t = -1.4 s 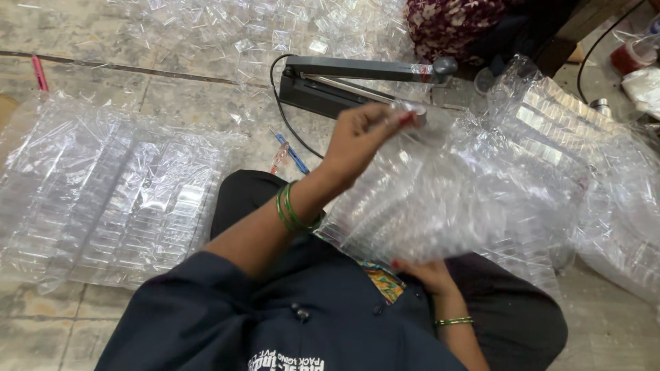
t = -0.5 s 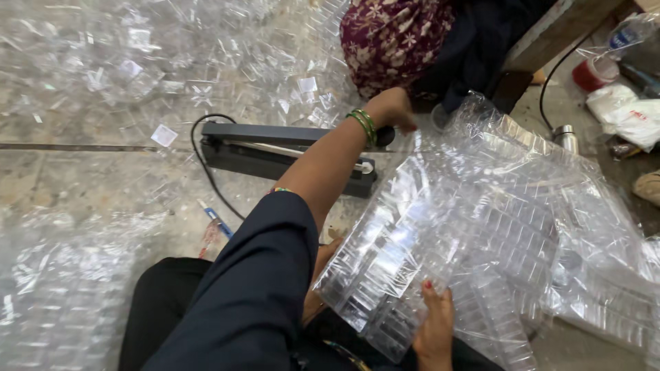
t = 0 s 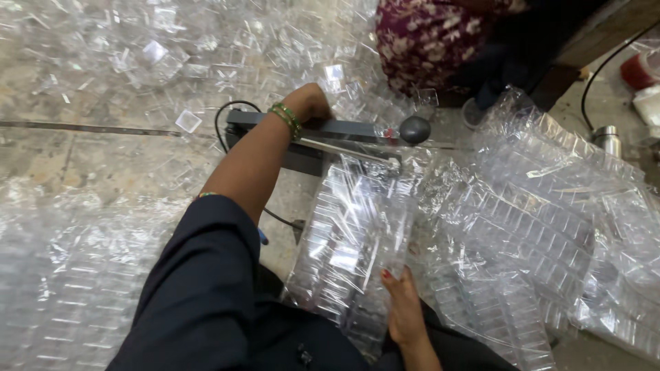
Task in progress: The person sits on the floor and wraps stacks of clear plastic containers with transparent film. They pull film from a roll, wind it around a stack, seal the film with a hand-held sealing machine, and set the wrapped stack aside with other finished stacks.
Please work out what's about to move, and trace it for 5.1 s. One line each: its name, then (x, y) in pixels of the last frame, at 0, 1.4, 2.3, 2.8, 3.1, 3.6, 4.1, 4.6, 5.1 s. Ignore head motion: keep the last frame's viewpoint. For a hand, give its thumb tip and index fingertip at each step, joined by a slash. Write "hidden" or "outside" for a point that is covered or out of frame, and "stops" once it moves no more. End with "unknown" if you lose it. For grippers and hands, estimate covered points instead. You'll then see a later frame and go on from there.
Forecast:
dark grey heat sealing machine: (315, 144) (324, 148) (328, 148) (333, 144) (323, 136) stops
film-wrapped stack of clear containers: (351, 242) (332, 232) (336, 235) (323, 234) (335, 224) (357, 230) (122, 282) (95, 313) (95, 313)
left hand: (335, 123)/(321, 128) (314, 114)/(303, 113) (314, 119)/(307, 116) (315, 131)/(297, 114) (311, 240)/(280, 214) (329, 233)/(308, 217) (48, 311)/(49, 278) outside outside
right hand: (388, 276)/(388, 260) (416, 106)/(420, 121) (410, 132)/(412, 143) (408, 123)/(412, 131) (429, 111)/(434, 117) (390, 227)/(383, 225) (179, 277)/(198, 270) (182, 291)/(187, 283) (182, 301)/(183, 291)

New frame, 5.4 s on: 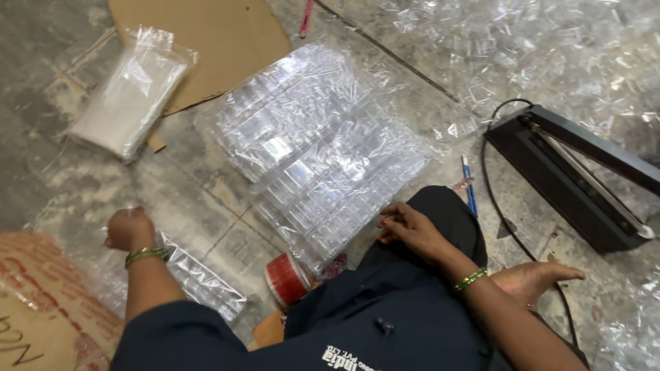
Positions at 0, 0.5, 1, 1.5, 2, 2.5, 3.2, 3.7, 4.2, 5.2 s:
film-wrapped stack of clear containers: (170, 276) (228, 330) hidden outside (651, 364) (584, 294) (611, 325) (523, 260) (520, 251) (514, 258)
right hand: (387, 223)/(382, 214) (382, 228)/(376, 218) outside outside outside (528, 328)/(542, 317) outside (551, 312)/(544, 299) (530, 295)/(522, 291) outside/(640, 231)

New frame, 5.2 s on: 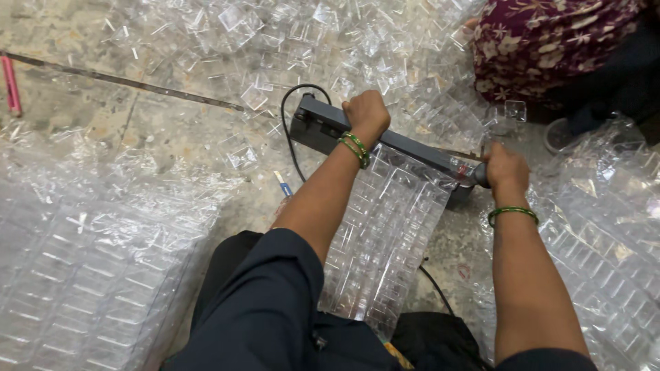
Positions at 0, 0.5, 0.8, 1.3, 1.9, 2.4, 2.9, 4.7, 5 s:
film-wrapped stack of clear containers: (382, 239) (379, 241) (377, 243) (381, 240) (356, 255) outside outside outside outside
left hand: (375, 111)/(378, 111) (372, 110)/(376, 110) (386, 108)/(383, 106) (367, 242)/(340, 211) (318, 276)/(315, 218) outside outside (339, 293)/(337, 276) (399, 357)/(407, 292)
right hand: (495, 142)/(486, 154) (496, 143)/(488, 153) (497, 143)/(491, 152) (515, 167)/(509, 174) (441, 230)/(423, 222) (112, 287)/(112, 240) (150, 316)/(139, 270) unknown

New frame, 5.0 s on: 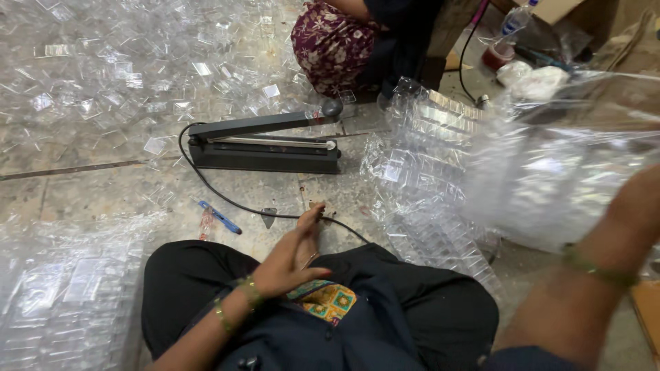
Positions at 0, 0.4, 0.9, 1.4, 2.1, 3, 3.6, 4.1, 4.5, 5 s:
film-wrapped stack of clear containers: hidden (350, 218) (333, 244) (354, 244) (331, 243) (338, 246) (325, 221) (351, 216) (368, 210) (327, 224)
left hand: (323, 275)/(311, 227) (309, 247)/(266, 170) (260, 235)/(271, 220) (191, 245)/(194, 237) (236, 235)/(242, 236) (263, 250)/(273, 241) (275, 177)/(292, 172) (332, 90)/(326, 96) (370, 100)/(364, 99) (304, 129)/(291, 126)

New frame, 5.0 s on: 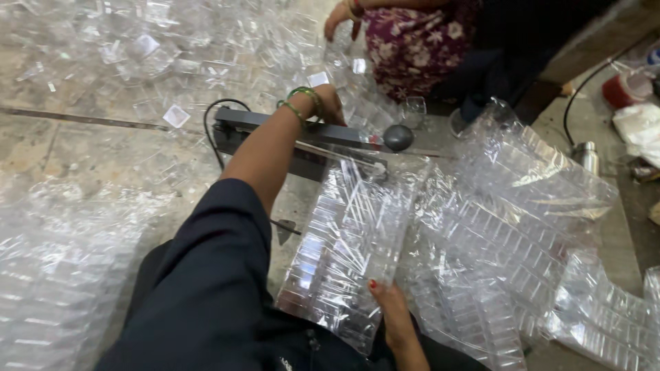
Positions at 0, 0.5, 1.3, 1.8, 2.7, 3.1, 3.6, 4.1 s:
dark grey heat sealing machine: (301, 147) (301, 147) (301, 147) (310, 148) (312, 148) (312, 147) (315, 149) (305, 142)
film-wrapped stack of clear containers: (345, 253) (306, 229) (302, 228) (305, 228) (303, 226) (303, 226) (305, 227) (314, 219)
left hand: (350, 132)/(336, 123) (295, 106)/(286, 106) (295, 109)/(285, 109) (299, 119)/(288, 117) (298, 121)/(286, 120) (297, 121)/(286, 119) (293, 113)/(277, 96) (299, 217)/(273, 206)
right hand: (374, 285)/(371, 277) (341, 248)/(334, 243) (384, 218)/(381, 219) (398, 125)/(399, 144) (396, 127)/(395, 150) (395, 125)/(393, 149) (399, 121)/(408, 140) (398, 155)/(426, 153)

